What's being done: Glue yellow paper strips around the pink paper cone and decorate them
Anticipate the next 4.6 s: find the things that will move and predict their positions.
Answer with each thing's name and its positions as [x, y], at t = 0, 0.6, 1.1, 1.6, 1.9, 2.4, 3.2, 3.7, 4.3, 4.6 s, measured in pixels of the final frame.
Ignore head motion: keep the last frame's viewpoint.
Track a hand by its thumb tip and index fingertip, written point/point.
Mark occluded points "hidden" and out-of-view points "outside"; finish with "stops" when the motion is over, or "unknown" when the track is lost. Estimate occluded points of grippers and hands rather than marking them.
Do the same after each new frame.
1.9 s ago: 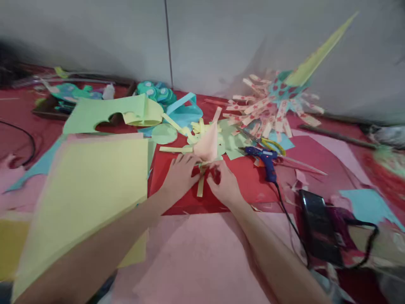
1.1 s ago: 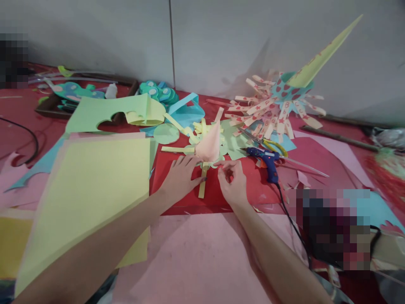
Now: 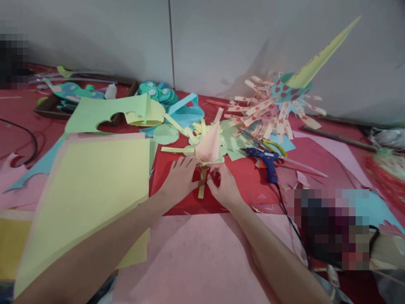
pink paper cone on green flower base: [209, 145] [208, 147] [210, 145] [216, 138] stops
yellow paper strip: hidden hidden hidden hidden hidden hidden [203, 51] [217, 178] stops
yellow paper strip: hidden hidden hidden hidden hidden hidden [206, 40] [223, 184] [223, 188] [224, 196]
left hand: [200, 177]/[200, 166] [200, 178]/[200, 166] [200, 171]/[199, 162] [199, 122]/[204, 124] [206, 125]/[206, 125] [208, 123]/[206, 121] [204, 66]/[194, 73] [223, 179]/[213, 178] [219, 177]/[217, 184] [216, 179]/[217, 174]
right hand: [210, 177]/[211, 174] [209, 174]/[211, 171] [222, 170]/[223, 167] [234, 166]/[231, 164] [235, 165]/[232, 163] [232, 166]/[230, 165] [243, 162]/[239, 159] [254, 158]/[252, 155] [241, 158]/[232, 164] [232, 176]/[229, 173]

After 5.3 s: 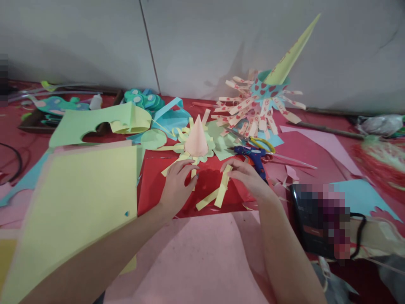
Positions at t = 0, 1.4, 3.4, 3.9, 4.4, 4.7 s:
blue hot glue gun: [253, 156] [240, 152] hidden [240, 152] [222, 162] [223, 163]
yellow paper strip: [223, 186] [214, 191] stops
left hand: [194, 174]/[199, 170] [185, 173]/[191, 165] [198, 125]/[200, 117] [199, 133]/[202, 126] [194, 158]/[189, 139] [193, 158]/[190, 138]
right hand: [226, 173]/[221, 173] [238, 164]/[242, 157] unknown

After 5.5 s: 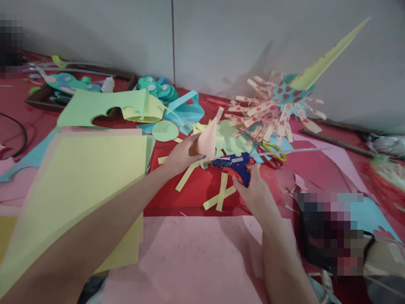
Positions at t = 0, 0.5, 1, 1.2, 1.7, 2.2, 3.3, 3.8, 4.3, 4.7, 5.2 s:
blue hot glue gun: [236, 164] [237, 164] [261, 153] [260, 154] [255, 159] stops
yellow paper strip: [222, 192] [222, 192] [222, 192] [222, 192] [222, 192] [223, 183] [225, 166] [221, 166] [220, 166] [218, 169] [220, 173]
left hand: [205, 156]/[202, 134] [204, 156]/[202, 134] [204, 155]/[202, 134] [204, 155]/[202, 134] [204, 149]/[200, 129] [224, 208]/[223, 205] [217, 175]/[223, 174] [215, 182]/[211, 181] [208, 180]/[208, 186] [207, 185]/[207, 192] [211, 190]/[210, 192]
right hand: [235, 177]/[241, 171] [229, 172]/[242, 169] [263, 157]/[261, 165] [259, 159]/[260, 167] [263, 160]/[262, 164] [241, 162]/[239, 164] [245, 156]/[233, 167] [221, 164]/[221, 169] [221, 163]/[221, 168] [229, 160]/[226, 158] [232, 160]/[229, 159]

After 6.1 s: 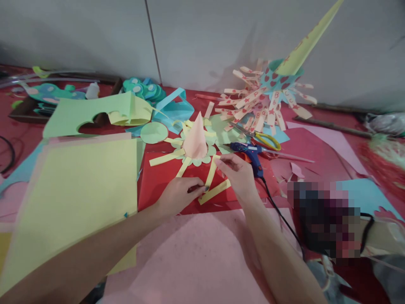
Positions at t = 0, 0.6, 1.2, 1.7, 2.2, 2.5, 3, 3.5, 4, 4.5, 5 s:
yellow paper strip: [211, 174] [211, 173] [202, 176] stops
left hand: [204, 186]/[203, 195] [203, 187]/[200, 194] [192, 173]/[192, 169] [193, 173]/[191, 166] [193, 173]/[192, 168] [196, 175]/[192, 166] [196, 180]/[193, 168] [196, 180]/[192, 167] [194, 180]/[196, 164] [196, 180]/[197, 164] [198, 179]/[194, 164]
right hand: [216, 160]/[217, 161] [219, 158]/[217, 158] [206, 159]/[205, 159] [200, 160]/[199, 161] [200, 160]/[200, 161] [201, 159]/[204, 160] [208, 162]/[202, 163] [201, 173]/[198, 170] [208, 179]/[199, 165] stops

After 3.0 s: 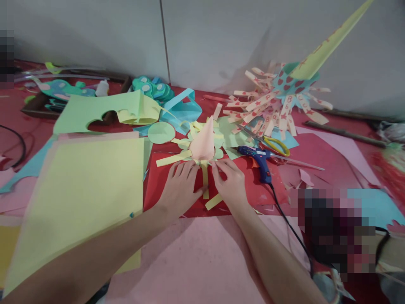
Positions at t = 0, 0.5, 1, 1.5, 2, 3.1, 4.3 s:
left hand: [202, 182]/[199, 170] [202, 183]/[199, 169] [200, 182]/[202, 166] [202, 182]/[203, 166] [204, 182]/[201, 165] [202, 181]/[200, 165] [208, 160]/[205, 151]
right hand: [215, 165]/[209, 165] [208, 176]/[204, 172] [214, 182]/[206, 167] [215, 183]/[204, 168] [215, 182]/[205, 166] [215, 179]/[203, 163] [229, 166]/[225, 151]

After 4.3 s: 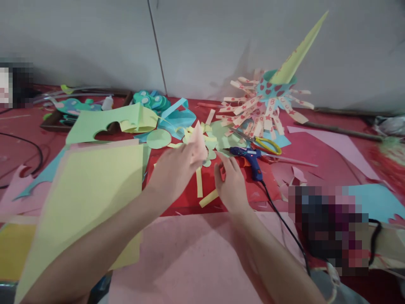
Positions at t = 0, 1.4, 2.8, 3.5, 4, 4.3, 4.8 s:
pink paper cone on green flower base: [198, 144] [189, 127] [194, 139] stops
yellow paper strip: [199, 182] [178, 168] [181, 173] hidden hidden hidden hidden
yellow paper strip: [210, 198] [210, 198] [225, 187] [202, 168] [203, 170] [209, 164] [215, 168]
yellow paper strip: hidden hidden hidden [202, 168] [202, 164] [199, 158] [176, 166]
left hand: [198, 160]/[197, 152] [179, 104]/[185, 102] [208, 197]/[215, 192] [200, 169]/[204, 172] [203, 170]/[197, 175] [201, 163]/[196, 171] [190, 151]/[193, 159]
right hand: [219, 165]/[215, 152] [233, 156]/[229, 149] [246, 152]/[237, 162] [235, 153]/[227, 162] [210, 163]/[210, 168] [217, 158]/[218, 168] [215, 159]/[215, 164]

